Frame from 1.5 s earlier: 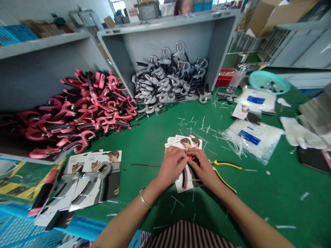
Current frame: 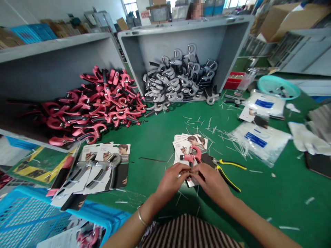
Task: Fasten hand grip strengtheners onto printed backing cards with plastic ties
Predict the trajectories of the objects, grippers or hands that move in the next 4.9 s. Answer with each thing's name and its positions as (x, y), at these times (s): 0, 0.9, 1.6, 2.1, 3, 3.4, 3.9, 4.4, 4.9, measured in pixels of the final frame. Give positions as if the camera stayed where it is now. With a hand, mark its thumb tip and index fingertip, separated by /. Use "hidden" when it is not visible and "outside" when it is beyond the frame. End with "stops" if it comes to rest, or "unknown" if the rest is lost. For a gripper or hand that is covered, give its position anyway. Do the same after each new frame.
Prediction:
pink hand grip strengthener: (194, 158) (196, 159) (196, 158) (196, 158) (199, 158) (186, 157) (180, 160) (181, 165) (182, 164)
printed backing card: (194, 164) (194, 164) (194, 164) (194, 164) (194, 164) (191, 162) (181, 164) (179, 170) (182, 168)
yellow-handled cutting pliers: (223, 169) (223, 169) (223, 169) (223, 169) (224, 167) (229, 170) (209, 181) (202, 169) (201, 168)
left hand: (188, 173)/(191, 171) (194, 175)/(196, 175) (194, 174)/(195, 178) (193, 174)/(194, 176) (190, 173)/(188, 168) (177, 167)/(176, 163) (173, 163)/(170, 152) (175, 169)/(171, 153) (176, 164)/(174, 156)
right hand: (192, 173)/(192, 175) (200, 173)/(202, 177) (198, 175)/(196, 174) (199, 176)/(197, 178) (222, 176)/(228, 161) (235, 178)/(229, 178) (210, 189)/(203, 179) (210, 173)/(201, 156) (203, 171)/(199, 159)

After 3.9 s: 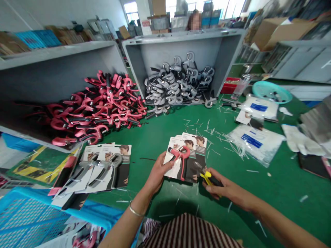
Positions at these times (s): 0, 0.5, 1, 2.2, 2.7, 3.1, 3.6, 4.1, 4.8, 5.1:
pink hand grip strengthener: (180, 158) (182, 163) (183, 162) (174, 150) (165, 155) (144, 161) (113, 170) stops
printed backing card: (181, 161) (181, 166) (183, 166) (172, 148) (165, 155) (144, 162) (111, 172) stops
yellow-handled cutting pliers: (208, 178) (201, 167) (200, 167) (190, 179) (185, 202) (221, 191) (221, 191) (221, 191) (223, 190) (260, 171)
stack of printed backing cards: (194, 150) (194, 150) (194, 150) (194, 150) (194, 150) (194, 150) (196, 152) (205, 159) (172, 113) (199, 113)
white zip tie offcuts: (200, 127) (200, 127) (200, 127) (200, 127) (200, 127) (200, 127) (200, 127) (191, 129) (200, 136) (201, 137)
left hand: (174, 161)/(170, 151) (175, 167)/(171, 153) (176, 162)/(174, 155) (170, 158)/(163, 152) (159, 160)/(153, 154) unknown
right hand: (208, 185)/(202, 176) (209, 171)/(200, 155) (202, 169)/(198, 158) (189, 183)/(189, 170) (190, 209)/(187, 206) (237, 171)/(232, 165) (208, 124)/(209, 117) (189, 128)/(186, 125) (231, 205)/(224, 188) (259, 179)/(258, 170)

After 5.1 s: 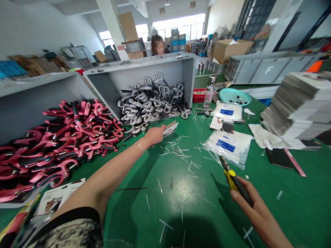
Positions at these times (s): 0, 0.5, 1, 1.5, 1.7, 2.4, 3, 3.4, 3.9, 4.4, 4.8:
yellow-handled cutting pliers: (232, 180) (225, 178) (275, 188) (228, 194) (225, 190) stops
stack of printed backing cards: (168, 131) outside outside (162, 238) (170, 211) (162, 195) stops
printed backing card: hidden hidden hidden (165, 200) (172, 193) (167, 180) (168, 191) (167, 190) (167, 190) (160, 188) (158, 198)
white plastic zip tie: hidden hidden hidden hidden hidden (198, 144) (182, 171) (167, 184) (167, 183) (180, 170) (172, 179)
left hand: (163, 136)/(163, 130) outside/(191, 244) outside (163, 198)/(161, 185) (171, 187)/(166, 175) (163, 177)/(158, 169) (159, 183)/(158, 170) (164, 190)/(167, 188) (164, 189)/(165, 192) (152, 182)/(153, 180) (152, 187)/(154, 183)
right hand: (233, 191)/(232, 179) (228, 188)/(223, 176) (274, 203)/(264, 181) (233, 209)/(227, 190) (226, 180)/(221, 173) (204, 151)/(205, 154) (182, 173)/(185, 176) (173, 178)/(176, 182) (165, 185)/(169, 188) (178, 172)/(178, 173) (171, 179)/(170, 178)

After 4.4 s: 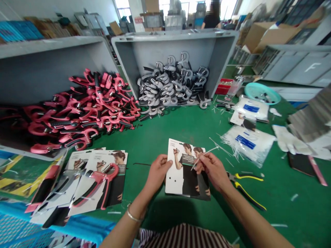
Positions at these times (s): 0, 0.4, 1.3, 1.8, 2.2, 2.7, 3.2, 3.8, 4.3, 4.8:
printed backing card: (183, 168) (179, 176) (183, 177) (179, 183) (179, 180) (176, 178) (173, 175) (177, 178) (184, 168) (191, 184)
white plastic zip tie: (203, 156) (193, 162) (194, 174) (185, 174) (185, 171) (178, 172) (176, 171) (184, 176) hidden hidden
white plastic zip tie: hidden hidden hidden hidden hidden hidden hidden hidden (215, 141) (222, 141)
left hand: (174, 161)/(173, 160) (173, 166)/(173, 163) (179, 175)/(183, 173) (169, 188)/(175, 184) (172, 186)/(180, 180) (173, 184)/(177, 185) (168, 179)/(169, 170) (171, 175)/(170, 166) (176, 166)/(175, 160) (176, 166)/(176, 166)
right hand: (201, 156)/(200, 158) (193, 162)/(191, 161) (187, 172)/(185, 172) (184, 173)/(182, 174) (187, 170)/(184, 170) (181, 170)/(178, 171) (181, 175)/(174, 173) (192, 173)/(189, 174) (220, 145)/(222, 147) (222, 143)/(220, 145)

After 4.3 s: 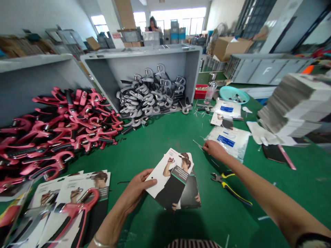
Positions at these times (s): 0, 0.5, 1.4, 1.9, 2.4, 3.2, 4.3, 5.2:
printed backing card: (169, 179) (178, 193) (187, 226) (178, 167) (184, 172) (183, 183) (180, 189) (179, 180)
white plastic zip tie: (199, 145) (203, 144) (175, 191) (170, 144) (168, 159) (170, 164) (164, 171) (174, 181)
left hand: (160, 179)/(161, 171) (159, 178)/(161, 178) (162, 189)/(169, 201) (161, 162)/(162, 163) (161, 184)/(167, 181) (164, 176)/(171, 175) (162, 172)/(162, 171) (106, 138)/(112, 127)
right hand: (204, 148)/(206, 149) (202, 147)/(202, 148) (175, 196)/(175, 197) (168, 154)/(168, 153) (170, 157)/(170, 157) (171, 164)/(171, 163) (167, 169)/(167, 170) unknown

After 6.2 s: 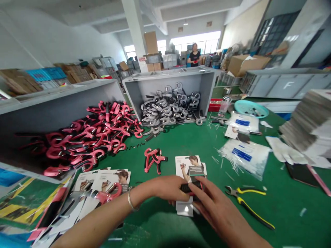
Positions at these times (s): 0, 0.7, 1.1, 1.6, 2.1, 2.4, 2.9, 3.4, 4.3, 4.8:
pink hand grip strengthener: (187, 189) (189, 173) (190, 178) (192, 178) (191, 178) (192, 178) (192, 176) stops
left hand: (191, 196)/(188, 193) (184, 171)/(187, 167) (188, 169)/(192, 168) (191, 173)/(194, 173) (190, 172)/(193, 171) (191, 173)/(194, 174) (194, 174)/(195, 177) (198, 196)/(186, 180) (188, 189)/(189, 188) (186, 190)/(187, 191)
right hand: (201, 203)/(191, 188) (199, 180)/(201, 181) (196, 186)/(193, 184) (194, 176)/(193, 178) (194, 180)/(194, 183) (193, 179)/(194, 183) (195, 173)/(193, 170) (198, 180)/(195, 180) (189, 189)/(190, 191) (191, 191)/(194, 196)

